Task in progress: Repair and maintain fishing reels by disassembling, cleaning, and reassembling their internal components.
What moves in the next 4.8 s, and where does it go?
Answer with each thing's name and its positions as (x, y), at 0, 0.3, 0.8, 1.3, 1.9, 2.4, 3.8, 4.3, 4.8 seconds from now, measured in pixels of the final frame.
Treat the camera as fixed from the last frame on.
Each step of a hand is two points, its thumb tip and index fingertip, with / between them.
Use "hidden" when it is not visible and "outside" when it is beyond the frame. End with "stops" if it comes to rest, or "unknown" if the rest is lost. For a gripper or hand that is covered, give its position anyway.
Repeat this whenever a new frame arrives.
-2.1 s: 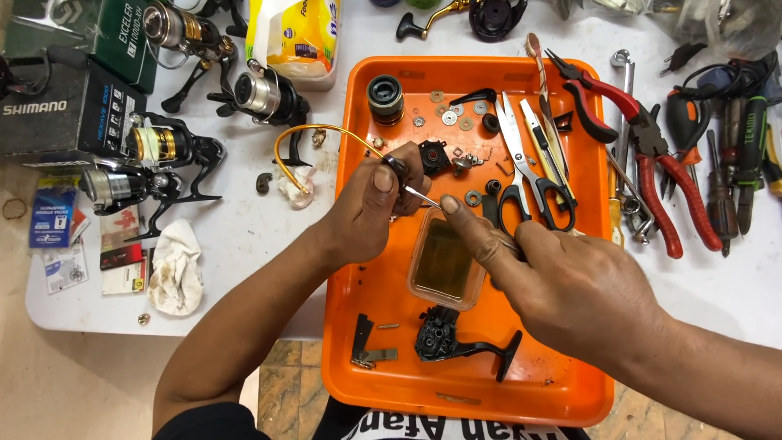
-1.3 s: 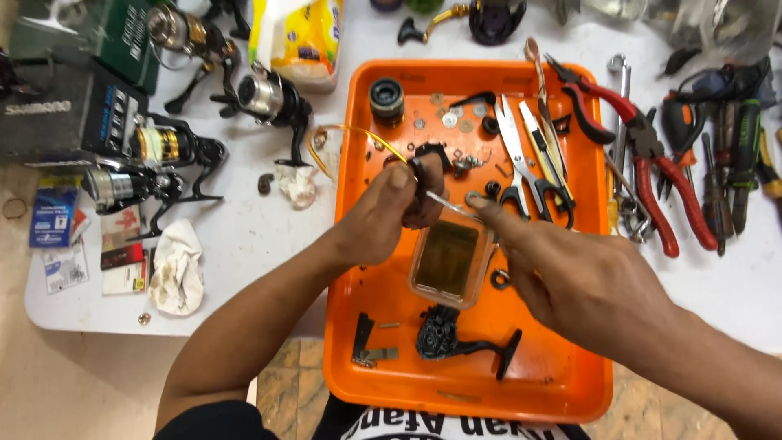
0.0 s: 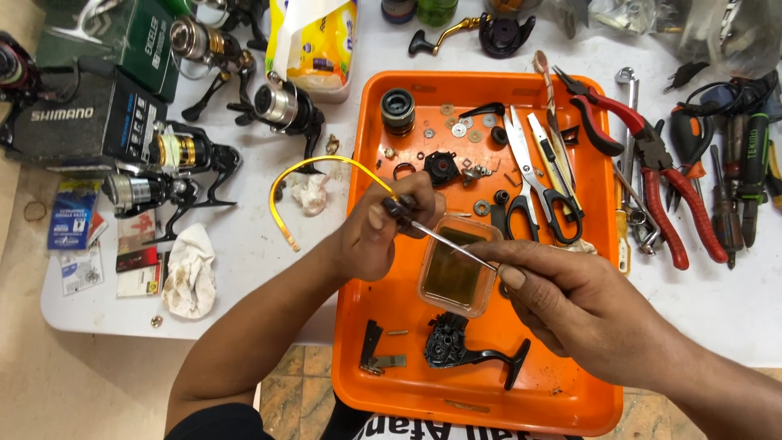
black reel rotor with gold bail wire: (398, 210) (394, 207) (408, 199) (409, 195) (409, 196) (408, 193) (435, 249) stops
thin screwdriver with translucent red handle: (477, 260) (471, 256) (469, 245) (466, 241) (473, 241) (460, 231) (546, 142) (538, 144) (534, 141)
left hand: (377, 215)/(417, 224) (380, 214)/(412, 219) (399, 207)/(420, 212) (402, 203)/(420, 210) (402, 202)/(420, 211) (404, 201)/(419, 210) (424, 209)/(439, 295) (427, 208)/(445, 293) (424, 203)/(448, 288)
right hand: (509, 273)/(462, 253) (497, 268)/(450, 239) (507, 280)/(470, 228) (513, 283)/(469, 230) (522, 277)/(472, 224) (543, 283)/(472, 228) (546, 158)/(547, 124) (540, 161)/(540, 126) (540, 163)/(540, 129)

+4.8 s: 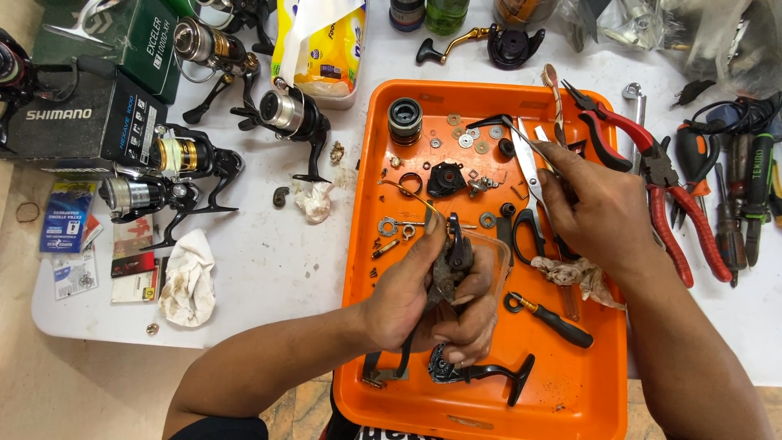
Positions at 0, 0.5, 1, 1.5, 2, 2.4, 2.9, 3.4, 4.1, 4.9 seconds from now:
black reel rotor with gold bail wire: (450, 259) (420, 196) (419, 193) (461, 247) (460, 252) (440, 223) (445, 223) (449, 228) stops
thin screwdriver with translucent red handle: (541, 154) (541, 171) stops
black-handled screwdriver with gold collar: (552, 320) (552, 320) (531, 304) (538, 311) (536, 309) (578, 300) (535, 285) (549, 294) (548, 297) (552, 288)
left hand: (436, 216)/(458, 302) (405, 155)/(430, 225) (402, 158)/(432, 225) (506, 290)/(503, 276) (488, 259)/(466, 262) (490, 262)/(449, 258) (428, 205)/(478, 244) (436, 220)/(474, 260) (450, 232)/(455, 254) (455, 238)/(439, 268)
right hand: (545, 174)/(546, 141) (554, 184)/(560, 177) (527, 309)/(551, 303) (518, 307)/(522, 298) (524, 281)/(517, 274) (530, 272)/(518, 238) (497, 277)/(494, 232) (502, 283)/(492, 246) (496, 276)/(487, 260) (487, 269)/(494, 271)

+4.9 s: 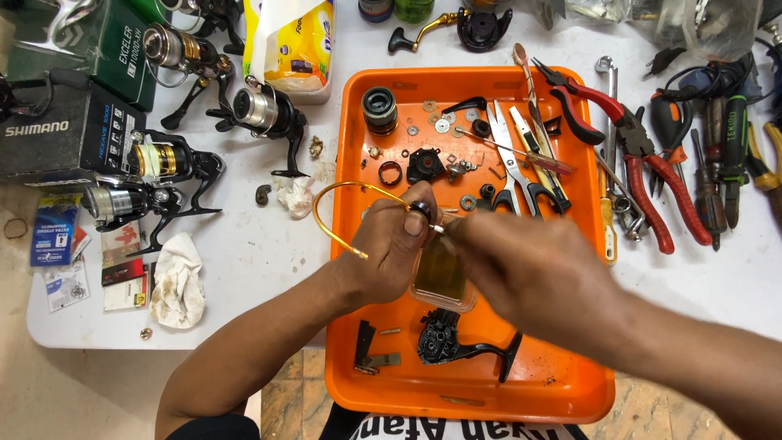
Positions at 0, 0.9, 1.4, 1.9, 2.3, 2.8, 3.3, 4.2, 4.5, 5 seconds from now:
black reel rotor with gold bail wire: (418, 213) (427, 226) (404, 205) (406, 208) (408, 201) (402, 203) (399, 203) (391, 201) stops
black-handled screwdriver with gold collar: (477, 248) (489, 263) (477, 250) (480, 242) (472, 239) (471, 241) (462, 238) (456, 240) (454, 238) (452, 233)
left hand: (418, 218)/(412, 252) (427, 233)/(430, 252) (395, 212)/(422, 235) (406, 216)/(421, 237) (409, 209)/(416, 240) (403, 212)/(413, 227) (399, 214)/(410, 228) (393, 210)/(403, 227) stops
right hand: (460, 249)/(467, 251) (469, 269)/(461, 239) (452, 261)/(454, 241) (443, 243)/(470, 254) (453, 239)/(459, 250) (446, 242)/(451, 239) (440, 236)/(454, 247) (432, 220)/(440, 227) (439, 223)/(439, 226) (439, 229)/(448, 237)

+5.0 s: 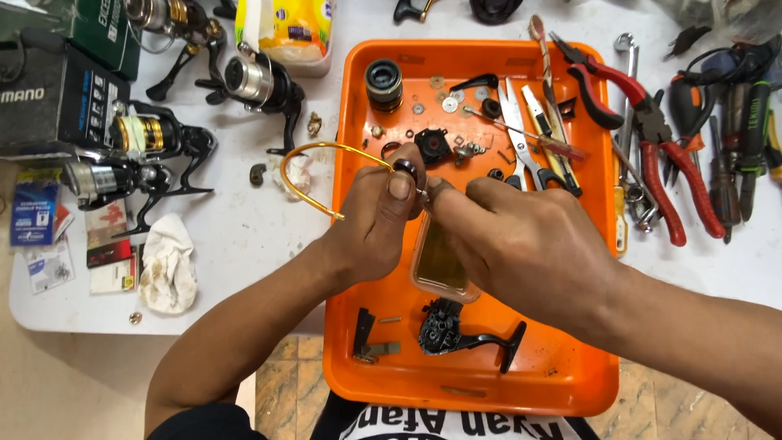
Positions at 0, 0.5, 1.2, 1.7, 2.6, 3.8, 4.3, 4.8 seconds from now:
black reel rotor with gold bail wire: (403, 171) (400, 169) (397, 159) (401, 157) (412, 209) (398, 182) (407, 177) (404, 188)
black-handled screwdriver with gold collar: (467, 214) (464, 214) (462, 202) (461, 205) (514, 206) (511, 214) (509, 218) (506, 218)
left hand: (407, 180)/(410, 207) (402, 181)/(401, 213) (400, 170)/(405, 205) (394, 161)/(409, 198) (401, 166)/(422, 248) (453, 190)/(453, 193) (461, 197)/(458, 201) (379, 147)/(416, 218)
right hand: (453, 209)/(462, 218) (439, 202)/(452, 210) (459, 195)/(444, 188) (440, 187)/(449, 195) (479, 209)/(486, 185) (476, 210)/(472, 190) (473, 215)/(465, 193) (486, 239)/(487, 176)

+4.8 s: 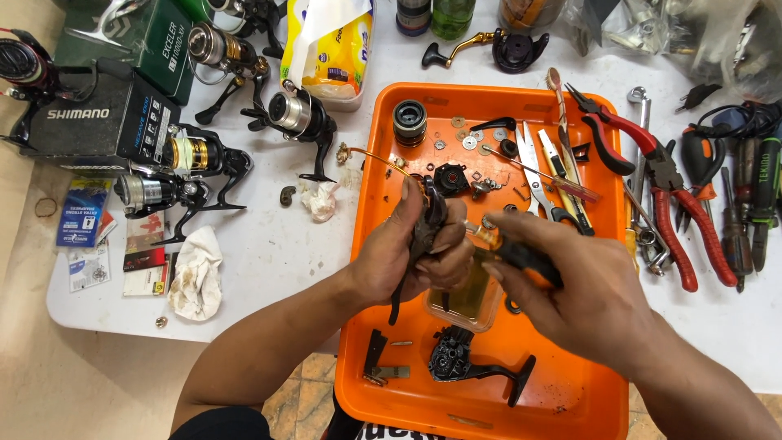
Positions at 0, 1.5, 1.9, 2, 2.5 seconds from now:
black reel rotor with gold bail wire: (426, 220) (416, 230) (426, 234) (433, 237) (427, 233)
black-handled screwdriver with gold collar: (518, 253) (477, 275) (482, 274) (507, 265) (507, 270)
left hand: (407, 183)/(435, 248) (393, 201)/(445, 254) (408, 205)/(443, 259) (422, 206)/(444, 271) (419, 194)/(440, 268)
right hand: (498, 271)/(502, 213) (467, 285)/(473, 255) (481, 291)/(480, 261) (494, 282)/(494, 271) (494, 282)/(491, 258)

